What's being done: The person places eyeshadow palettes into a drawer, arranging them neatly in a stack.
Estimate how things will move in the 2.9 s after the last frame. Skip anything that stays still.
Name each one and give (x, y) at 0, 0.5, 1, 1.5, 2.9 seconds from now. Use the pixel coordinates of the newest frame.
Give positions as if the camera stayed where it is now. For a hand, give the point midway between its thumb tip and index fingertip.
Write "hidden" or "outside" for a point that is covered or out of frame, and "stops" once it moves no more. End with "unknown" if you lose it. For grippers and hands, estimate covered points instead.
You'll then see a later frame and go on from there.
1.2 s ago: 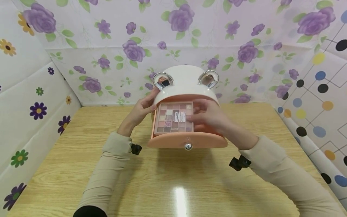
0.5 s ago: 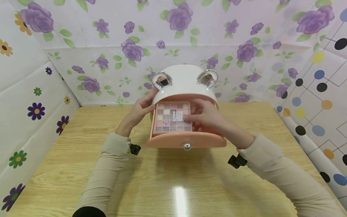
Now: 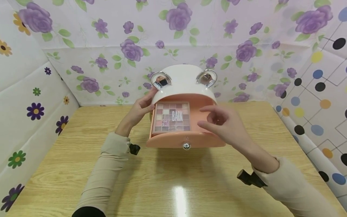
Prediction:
eyeshadow palette: (172, 118) (172, 118) (172, 118) (172, 109) hidden
pink drawer with silver knob: (186, 136) (186, 136) (186, 135) (186, 124) (184, 104)
right hand: (196, 118) (186, 153) (180, 146) (180, 135) (178, 109)

